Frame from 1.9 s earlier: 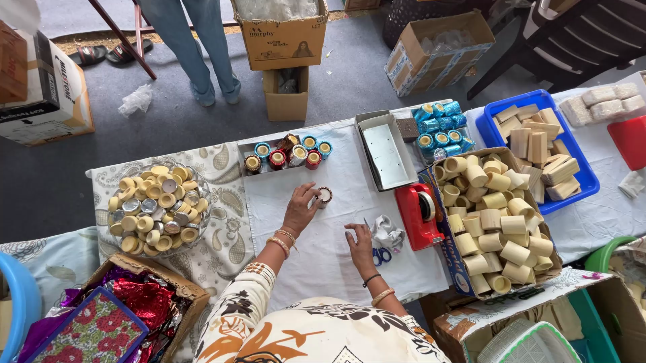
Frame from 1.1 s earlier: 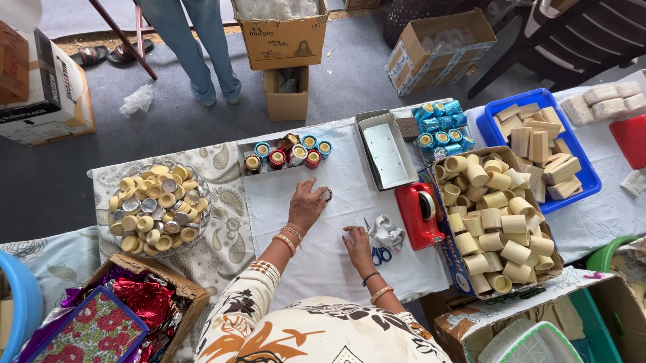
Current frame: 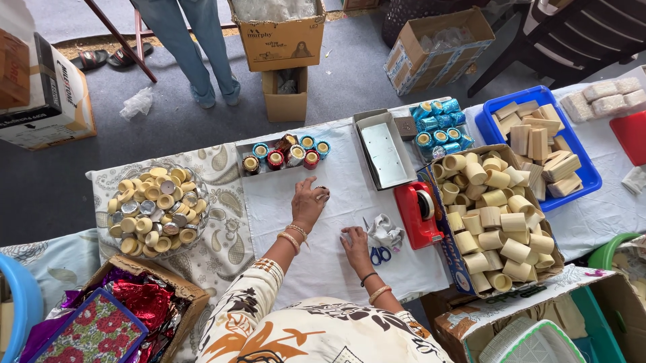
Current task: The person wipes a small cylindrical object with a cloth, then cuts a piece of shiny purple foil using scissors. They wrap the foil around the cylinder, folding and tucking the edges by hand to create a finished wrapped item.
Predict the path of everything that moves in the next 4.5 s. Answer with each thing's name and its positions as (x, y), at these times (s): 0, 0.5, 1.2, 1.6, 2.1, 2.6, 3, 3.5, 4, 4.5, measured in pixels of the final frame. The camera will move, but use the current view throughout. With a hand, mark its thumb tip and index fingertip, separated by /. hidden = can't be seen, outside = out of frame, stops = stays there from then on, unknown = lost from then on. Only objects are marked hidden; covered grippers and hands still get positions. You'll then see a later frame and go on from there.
brown foil-wrapped cylinder: (323, 196) (322, 196) (321, 198) (319, 196) (320, 195) (318, 195) (320, 199) (344, 161) (341, 135) (342, 138)
left hand: (326, 197)/(327, 193) (323, 198)/(323, 194) (315, 193)/(317, 188) (314, 191)/(315, 187) (316, 200)/(318, 185) (300, 207)/(292, 189) (284, 251)/(281, 227) (280, 248)/(280, 226) stops
right hand: (341, 238)/(343, 231) (341, 237)/(343, 230) (331, 204)/(331, 187) (322, 198)/(322, 181) (321, 202)/(324, 183) (327, 207)/(335, 184) (313, 209)/(322, 188) (333, 167)/(344, 154) (331, 145)/(340, 135) (332, 147)/(342, 132)

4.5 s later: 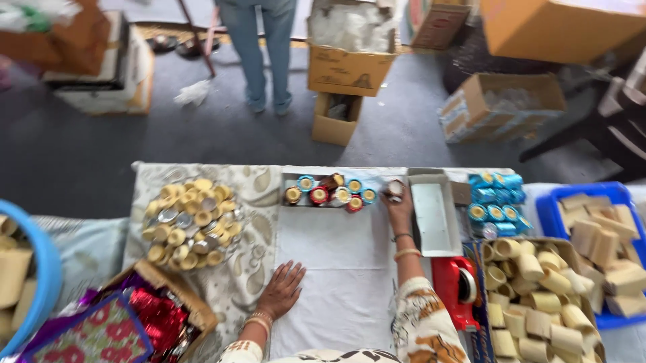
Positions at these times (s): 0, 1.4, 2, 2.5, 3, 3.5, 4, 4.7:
brown foil-wrapped cylinder: (395, 191) (259, 184) (271, 186) (271, 186) (271, 194) stops
white-grey wiping cloth: (419, 309) (419, 309) (419, 309) (419, 309) (419, 309) (419, 309) (417, 313) (452, 321)
left hand: (299, 288)/(303, 267) (301, 286)/(305, 267) (301, 287)/(306, 267) (301, 287)/(306, 268) (300, 288)/(305, 269) (290, 308)/(284, 281) (266, 344)/(265, 326) (219, 324)/(218, 319)
right hand: (380, 194)/(394, 182) (258, 196)/(261, 170) (269, 195)/(267, 177) (272, 200)/(267, 172) (322, 285)/(319, 270) (343, 329)/(338, 309) (386, 308)/(388, 293) (463, 301)/(456, 292)

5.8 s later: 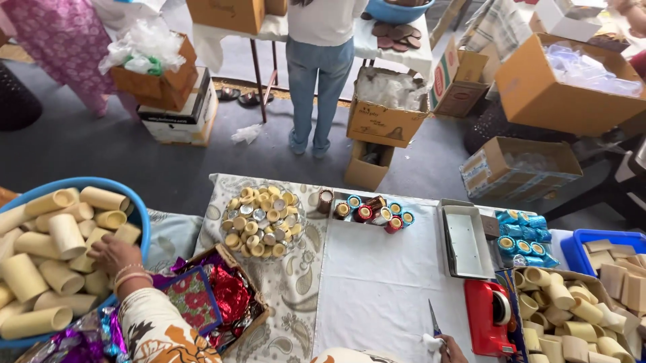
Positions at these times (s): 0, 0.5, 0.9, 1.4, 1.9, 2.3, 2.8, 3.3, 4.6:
white-grey wiping cloth: (432, 346) (410, 295) (371, 273) (398, 279) (413, 287) (445, 295) (411, 300) (428, 254) (402, 298)
bare bamboo cylinder: hidden (235, 224) (346, 275) (372, 282) (382, 284) (382, 288) (394, 280) (381, 283) (390, 246)
left hand: (127, 244)/(109, 241) (242, 230)/(228, 214) (351, 277)/(349, 256) (366, 285)/(372, 267) (380, 286)/(383, 274) (379, 299)/(382, 282) (391, 286)/(391, 268) (377, 262)/(383, 251) (403, 252)/(389, 236)
right hand: (443, 343)/(438, 334) (415, 294)/(412, 290) (369, 277)/(363, 262) (383, 285)/(381, 270) (395, 282)/(393, 271) (418, 295)/(412, 282) (393, 271)/(389, 279) (403, 258)/(404, 239) (395, 270)/(379, 269)

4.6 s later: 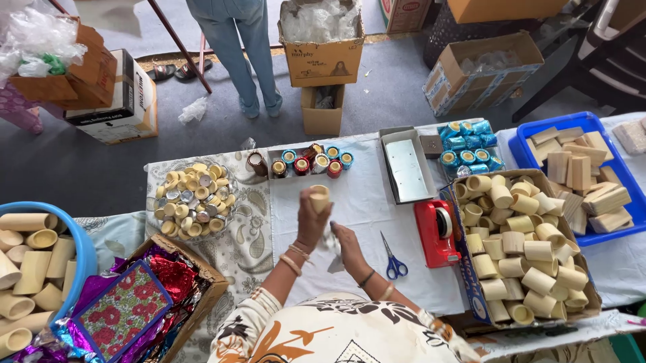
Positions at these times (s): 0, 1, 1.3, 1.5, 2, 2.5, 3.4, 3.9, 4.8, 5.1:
white-grey wiping cloth: (332, 247) (345, 200) (351, 209) (355, 215) (334, 217) (337, 220) (328, 257) (334, 261) (358, 262) (356, 264)
bare bamboo cylinder: (319, 200) (338, 238) (332, 228) (333, 219) (330, 222) (328, 217) (325, 225) (330, 219) (288, 219) (288, 219)
left hand: (333, 203)/(316, 190) (350, 224)/(341, 214) (342, 220)/(328, 197) (344, 229)/(328, 194) (335, 234)/(338, 194) (333, 224)/(335, 188) (309, 191)/(317, 204) (347, 226)/(333, 212) (263, 224)/(258, 215) (191, 222)/(179, 216)
right hand: (338, 221)/(325, 223) (342, 199)/(346, 216) (346, 220)/(342, 210) (361, 214)/(361, 197) (340, 227)/(331, 221) (339, 220)/(337, 211) (336, 213)/(319, 222) (332, 237)/(327, 242) (364, 255)/(362, 253) (362, 252)/(358, 251)

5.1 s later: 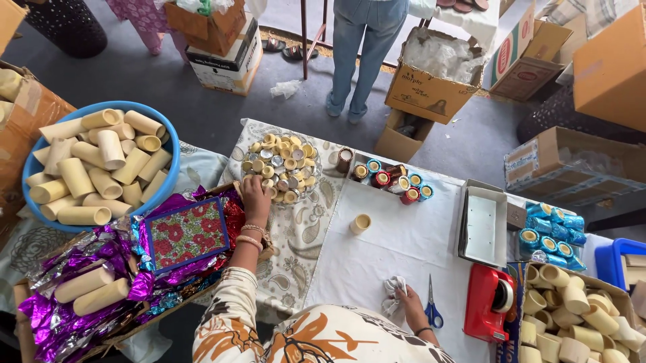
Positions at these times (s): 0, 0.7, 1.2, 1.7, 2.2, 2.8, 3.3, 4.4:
white-grey wiping cloth: (395, 297) (396, 295) (428, 296) (461, 296) (456, 299) stops
purple and silver foil sheet: hidden hidden hidden hidden hidden hidden (181, 222) (223, 281)
left hand: (267, 187)/(261, 178) (284, 183)/(282, 182) (241, 207)/(239, 204) (235, 243)/(231, 239) (151, 266)/(146, 262) (207, 278)/(193, 261) (203, 267)/(201, 264) (204, 265)/(201, 250)
right hand: (396, 289)/(392, 286) (398, 290)/(396, 286) (430, 293)/(441, 289) (455, 293)/(474, 292) (407, 255)/(410, 246) (348, 242)/(343, 237) (277, 249)/(268, 244) (254, 286)/(247, 283)

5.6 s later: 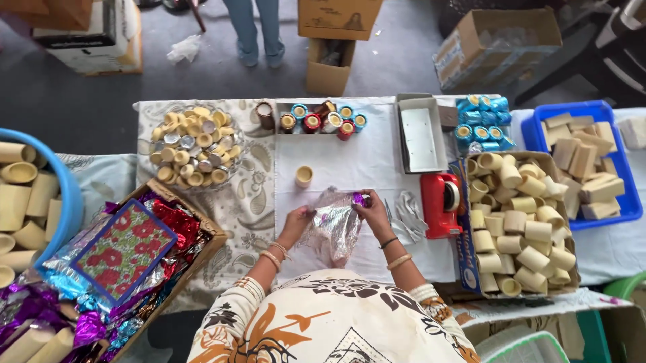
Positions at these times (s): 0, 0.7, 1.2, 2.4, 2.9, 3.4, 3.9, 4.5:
bare bamboo cylinder: (304, 176) (304, 176) (304, 176) (304, 176) (304, 176) (320, 167) (352, 174) (348, 171)
purple and silver foil sheet: (336, 224) (336, 213) (337, 206) (348, 196) stops
blue-handled scissors: (389, 212) (389, 212) (389, 212) (401, 218) (402, 214) (402, 208) (402, 208) (413, 223)
left hand: (315, 213)/(317, 211) (315, 220)/(315, 213) (316, 225)/(321, 207) (328, 238)/(320, 208) (328, 242)/(319, 206) (325, 238)/(316, 202) (322, 231)/(314, 196) (316, 236)/(321, 221)
right hand: (352, 206)/(357, 193) (341, 225)/(340, 214) (351, 223)/(345, 205) (410, 233)/(411, 221) (378, 211)/(379, 198) (314, 172)/(319, 154) (347, 177)/(353, 159) (417, 221)/(415, 213)

